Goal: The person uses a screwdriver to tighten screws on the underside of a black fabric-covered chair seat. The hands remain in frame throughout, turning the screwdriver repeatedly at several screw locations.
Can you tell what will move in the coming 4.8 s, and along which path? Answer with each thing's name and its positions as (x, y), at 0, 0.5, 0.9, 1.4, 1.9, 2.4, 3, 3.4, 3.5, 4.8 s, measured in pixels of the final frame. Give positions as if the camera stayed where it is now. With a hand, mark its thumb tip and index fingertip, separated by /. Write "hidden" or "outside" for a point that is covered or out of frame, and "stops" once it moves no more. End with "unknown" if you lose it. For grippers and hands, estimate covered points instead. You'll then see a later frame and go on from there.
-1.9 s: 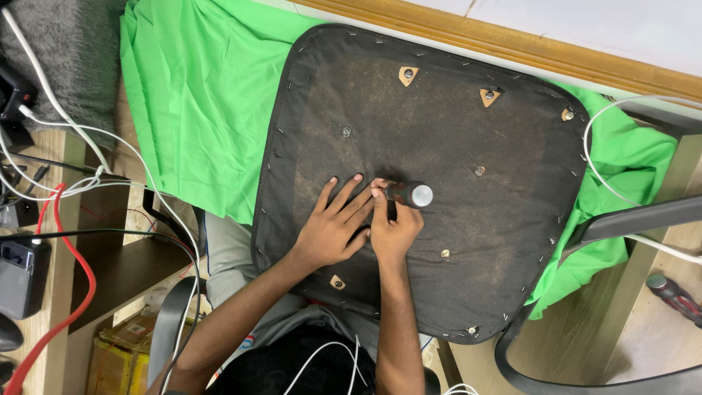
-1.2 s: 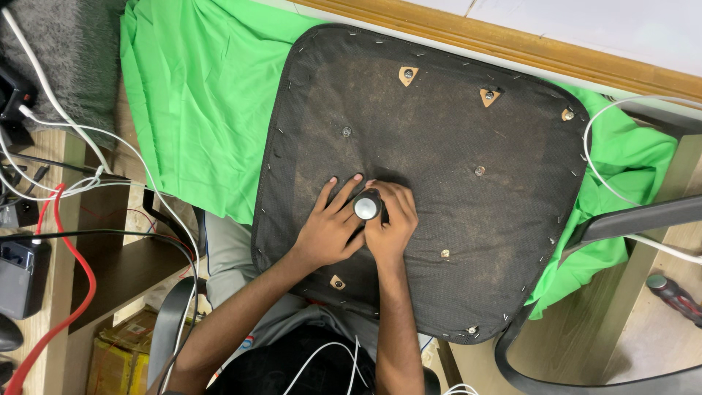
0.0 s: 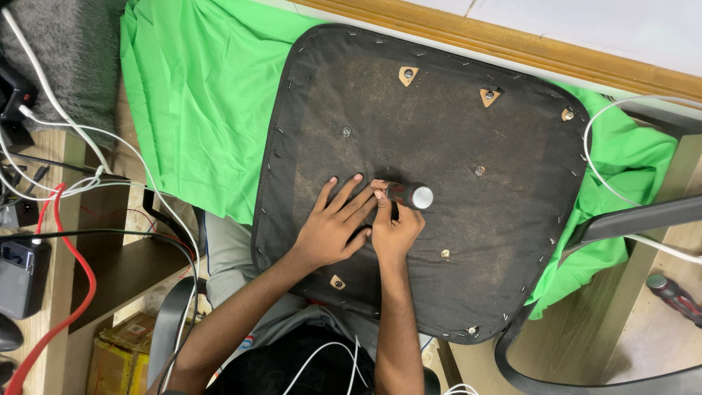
red and black screwdriver with silver end cap: (404, 194) (404, 194) (405, 193) (396, 188) (373, 181) (349, 234) (315, 187) (321, 189) (321, 190) (411, 191)
right hand: (378, 189)/(377, 184) (380, 189)/(378, 183) (380, 189)/(381, 183) (385, 192)/(377, 180) (378, 192)/(379, 181) (373, 200)/(367, 187) (361, 228)/(356, 202) (359, 238)/(362, 208) (356, 241)/(361, 217) (366, 232)/(363, 227)

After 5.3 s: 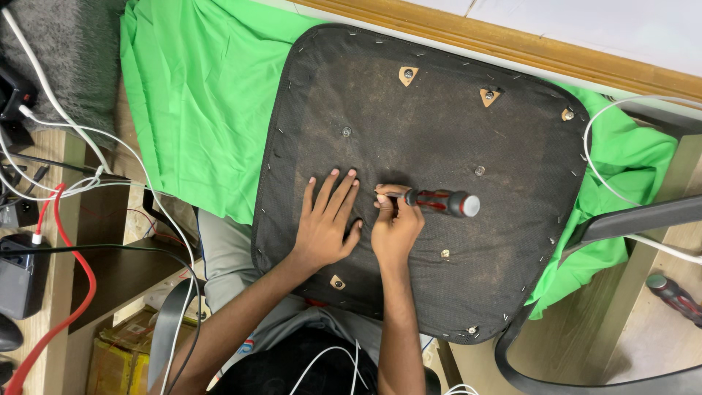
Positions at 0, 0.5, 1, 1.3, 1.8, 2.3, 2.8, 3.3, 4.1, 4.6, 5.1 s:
red and black screwdriver with silver end cap: (423, 199) (391, 205) (370, 176) (368, 185) (387, 213) (394, 190) (358, 201) (379, 195) (381, 204) (378, 198) (365, 213)
left hand: (358, 222)/(355, 183) (361, 224)/(357, 184) (353, 225)/(350, 182) (368, 197)/(380, 184) (380, 197)/(389, 195) (377, 241)/(374, 190) (381, 249)/(378, 188) (381, 243)/(382, 188) (379, 251)/(383, 191) (375, 251)/(382, 185) (374, 250)/(381, 184)

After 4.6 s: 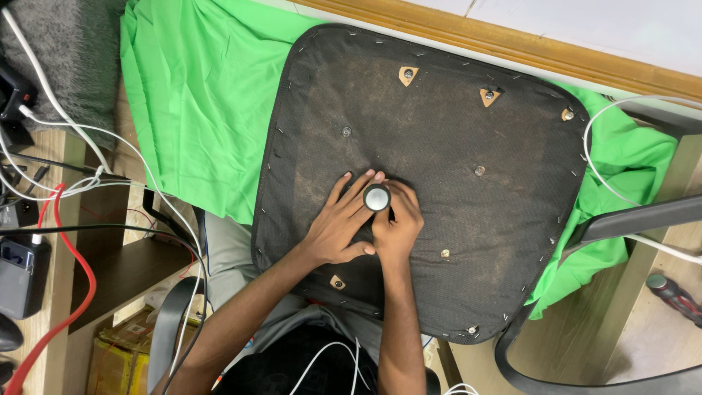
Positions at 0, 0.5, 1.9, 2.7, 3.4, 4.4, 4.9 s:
red and black screwdriver with silver end cap: (378, 197) (365, 213) (371, 208) (393, 199) (390, 181) (374, 194) (378, 205)

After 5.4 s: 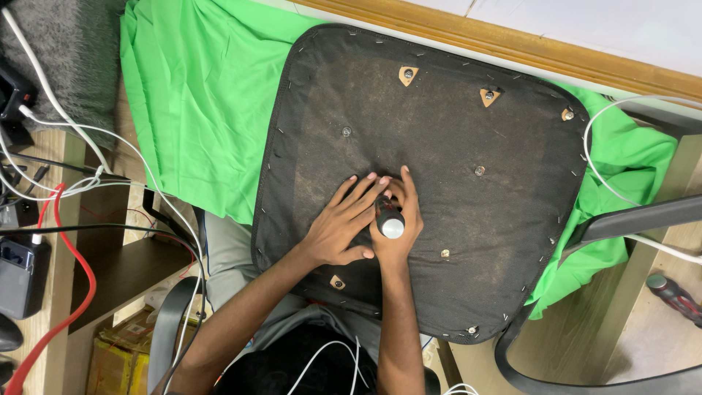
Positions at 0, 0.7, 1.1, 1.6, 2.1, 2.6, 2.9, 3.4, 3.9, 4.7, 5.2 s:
red and black screwdriver with silver end cap: (387, 213) (386, 206) (384, 204) (379, 213) (373, 205) (388, 195) (393, 203) (377, 195) (392, 194) (391, 197) (387, 177)
right hand: (380, 192)/(405, 168) (383, 192)/(398, 171) (383, 194)/(392, 170) (379, 191)/(389, 173) (377, 192)/(387, 174) (384, 196)/(396, 175) stops

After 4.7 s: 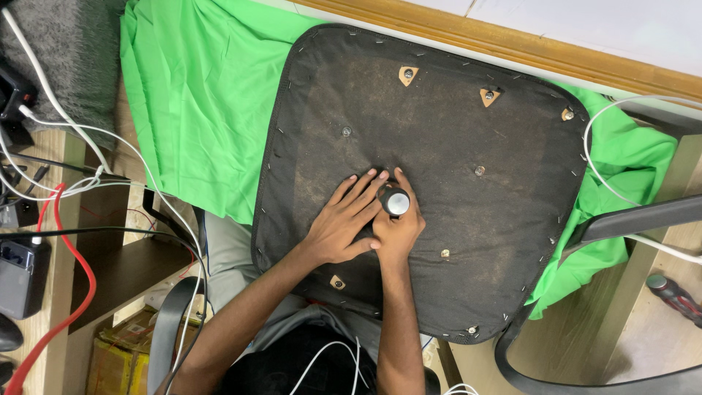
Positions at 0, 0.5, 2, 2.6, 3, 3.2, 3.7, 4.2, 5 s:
red and black screwdriver with silver end cap: (392, 197) (388, 177) (388, 195) (387, 196) (387, 181) (383, 180) (395, 194) (406, 159) (399, 184)
right hand: (388, 198)/(396, 175) (386, 194)/(400, 173) (383, 194)/(396, 174) (385, 196)/(398, 172) (383, 195)/(398, 170) (385, 192)/(401, 169) (389, 193)/(395, 175) (387, 192)/(396, 173) (382, 196)/(385, 187)

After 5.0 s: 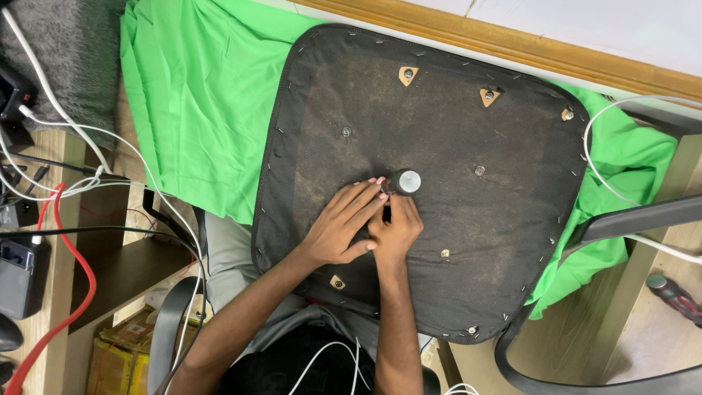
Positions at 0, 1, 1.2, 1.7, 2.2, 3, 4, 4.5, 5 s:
red and black screwdriver with silver end cap: (399, 184) (381, 215) (378, 210) (375, 198) (365, 203) (391, 198) (382, 193) (385, 201) (386, 193)
right hand: (382, 196)/(385, 187) (376, 200)/(379, 192) (379, 194)/(379, 190) (382, 196)/(380, 185) (378, 194)/(379, 185) (383, 193)/(409, 170) (381, 190)/(399, 169) stops

